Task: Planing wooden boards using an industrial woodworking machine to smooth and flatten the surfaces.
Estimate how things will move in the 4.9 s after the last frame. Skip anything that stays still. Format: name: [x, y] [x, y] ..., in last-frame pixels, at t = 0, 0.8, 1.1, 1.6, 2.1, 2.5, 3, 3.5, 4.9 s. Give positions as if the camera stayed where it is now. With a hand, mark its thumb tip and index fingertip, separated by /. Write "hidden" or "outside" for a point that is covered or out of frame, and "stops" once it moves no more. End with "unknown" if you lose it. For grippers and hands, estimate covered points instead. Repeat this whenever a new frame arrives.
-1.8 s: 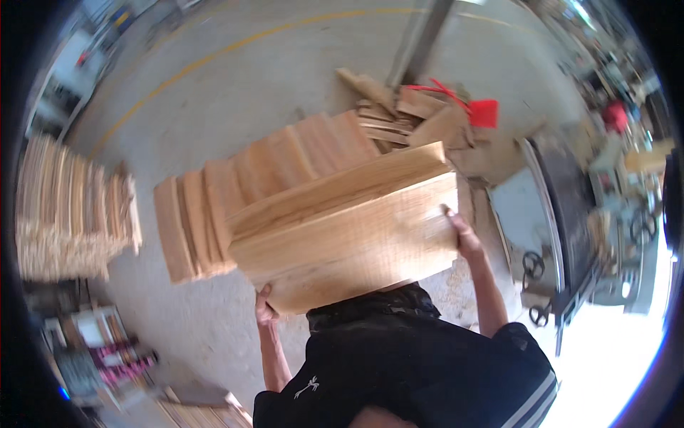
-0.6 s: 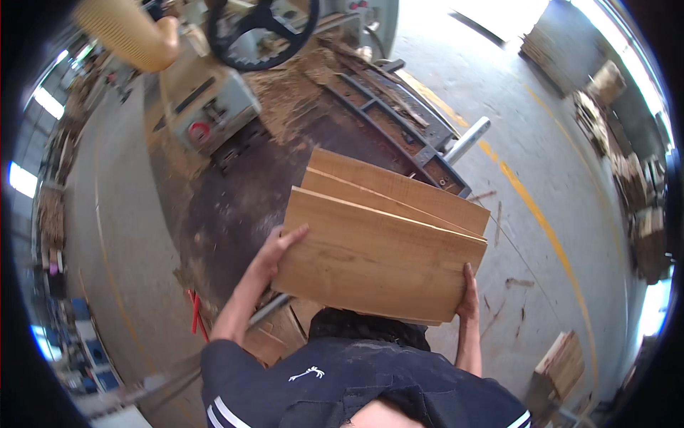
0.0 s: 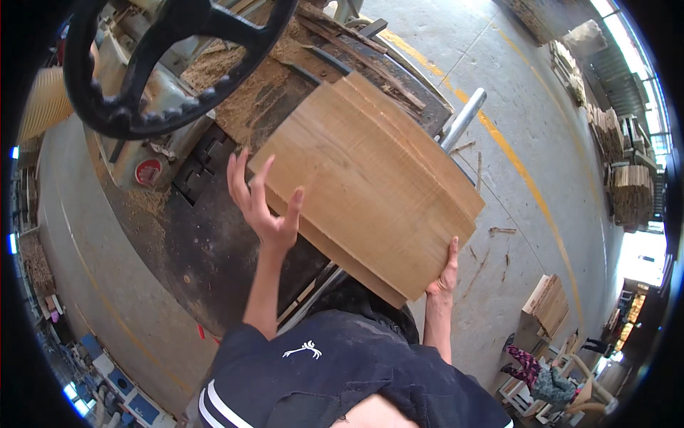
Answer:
wide light wooden board: [358, 193] [375, 354] [357, 408] [294, 389] [266, 372] [241, 351] [220, 324] [173, 281] [100, 257]
wooden board with dark knot: hidden [375, 166] [375, 166] [375, 166] [375, 166] [375, 166] [375, 166] [375, 166] [342, 202]
left hand: [302, 187]/[268, 157] [321, 242]/[294, 224] [273, 309]/[268, 291] [322, 335]/[264, 327] [312, 317]/[255, 314] [301, 310]/[244, 303] [290, 294]/[228, 283] [262, 270]/[204, 257] [313, 253]/[292, 229]
right hand: [456, 241]/[438, 231] [414, 225]/[427, 210] [373, 284]/[378, 272] [304, 290]/[296, 281] [307, 284]/[302, 258] [293, 266]/[288, 246] [272, 249]/[271, 222] [241, 222]/[239, 196] [380, 202]/[388, 181]

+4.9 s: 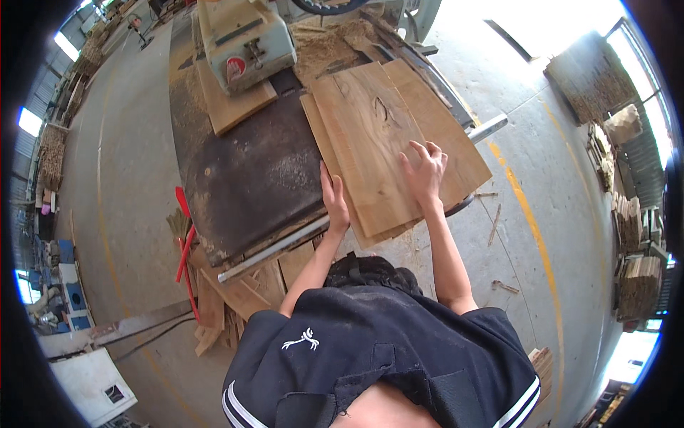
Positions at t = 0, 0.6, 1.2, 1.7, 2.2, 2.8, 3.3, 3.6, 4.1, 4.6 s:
wooden board with dark knot: [372, 144] [258, 192] [248, 177] [250, 148] [250, 134] [239, 101] [249, 87] [191, 62] stops
narrow light wooden board: [324, 144] [324, 144] [324, 144] [324, 144] [324, 144] [324, 144] [324, 144] [324, 144] [317, 164] [287, 170]
left hand: [334, 176]/[322, 161] [246, 199]/[255, 187] [303, 248]/[270, 207] [296, 221]/[270, 182] [293, 215]/[268, 177] [285, 184]/[259, 148] [278, 157]/[251, 129] [288, 189]/[257, 171] [363, 270]/[308, 212] [331, 241]/[282, 207]
right hand: [402, 157]/[412, 143] [297, 196]/[294, 190] [296, 215]/[300, 185] [289, 189]/[295, 166] [289, 179]/[292, 158] [273, 143]/[276, 129] [270, 129]/[274, 106] [329, 181]/[357, 141] [320, 164]/[311, 163] [312, 189]/[318, 166]

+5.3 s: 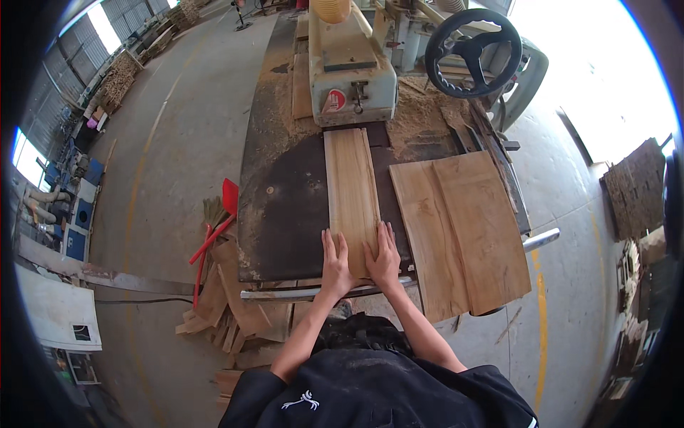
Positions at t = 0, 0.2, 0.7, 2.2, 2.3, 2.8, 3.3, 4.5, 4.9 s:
narrow light wooden board: [353, 201] [351, 198] [319, 220] [341, 185] [341, 180] [333, 153] [339, 145] hidden hidden
wide brown wooden board: [483, 228] [483, 228] [483, 228] [483, 228] [483, 228] [483, 228] [483, 228] [472, 247] [427, 252]
left hand: [367, 276]/[338, 234] [370, 277]/[338, 231] [325, 273]/[293, 240] [358, 255]/[331, 208] [358, 250]/[331, 202] [349, 208]/[324, 166] [350, 222]/[314, 191] [351, 223]/[329, 200] [366, 295]/[346, 242]
right hand: [366, 245]/[382, 223] [365, 243]/[382, 220] [348, 263]/[352, 247] [362, 217]/[373, 202] [363, 211]/[372, 198] [356, 171]/[360, 162] [440, 238]/[480, 203] [505, 252]/[496, 260] [460, 246]/[454, 257]

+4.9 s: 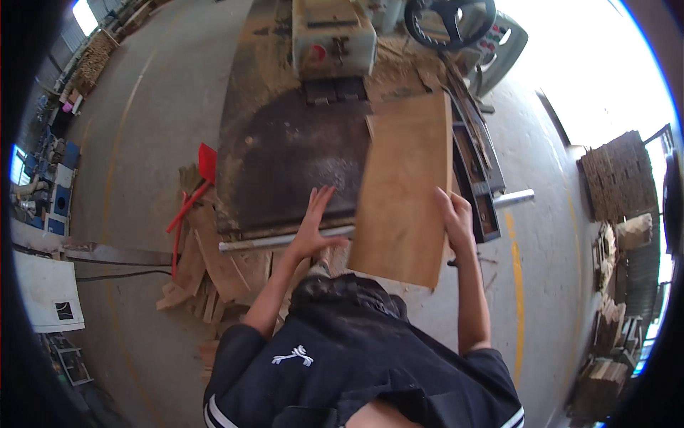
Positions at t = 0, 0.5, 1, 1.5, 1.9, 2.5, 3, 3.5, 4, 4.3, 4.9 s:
wide brown wooden board: [404, 193] [325, 180] [315, 153] [312, 126] [305, 105] [301, 82] stops
wooden board with cracked knot: [399, 160] [399, 160] [399, 160] [399, 160] [399, 160] [399, 160] [413, 179] [357, 189] [333, 178] [315, 156] [307, 122]
left hand: [345, 240]/[323, 189] [329, 267]/[287, 207] [320, 235]/[285, 187] [314, 207]/[282, 157] [308, 183]/[280, 135] [309, 168]/[268, 137] [349, 215]/[327, 177] [361, 272]/[329, 217] [333, 253]/[292, 206] [313, 229]/[273, 184] [305, 205]/[271, 157]
right hand: [436, 189]/[430, 202] [354, 170]/[350, 177] [342, 194]/[355, 170] [336, 160]/[348, 142] [332, 137]/[343, 121] [376, 143]/[396, 125] [418, 175]/[439, 169] [377, 179]/[389, 168] [363, 203]/[372, 180] [341, 180]/[349, 158] [336, 159]/[345, 140]

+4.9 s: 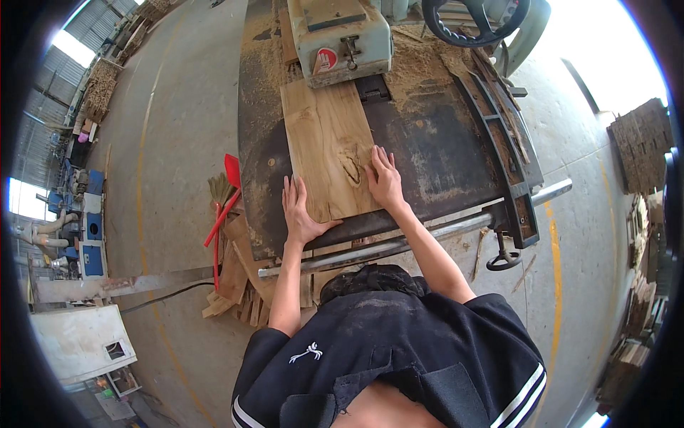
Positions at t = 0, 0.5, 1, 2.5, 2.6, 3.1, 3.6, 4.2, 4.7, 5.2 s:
wooden board with cracked knot: [331, 148] [326, 125] [329, 105] hidden hidden hidden hidden hidden hidden hidden
left hand: [340, 221]/[299, 176] [335, 189]/[295, 148] [333, 159]/[293, 130] [382, 388]/[391, 381] [378, 397]/[385, 391] outside outside outside outside outside
right hand: [368, 168]/[375, 147] [362, 135]/[366, 119] [364, 125]/[373, 102] [331, 346]/[333, 340] [325, 379]/[326, 375] [304, 422]/[296, 425] outside outside/[285, 419] outside outside

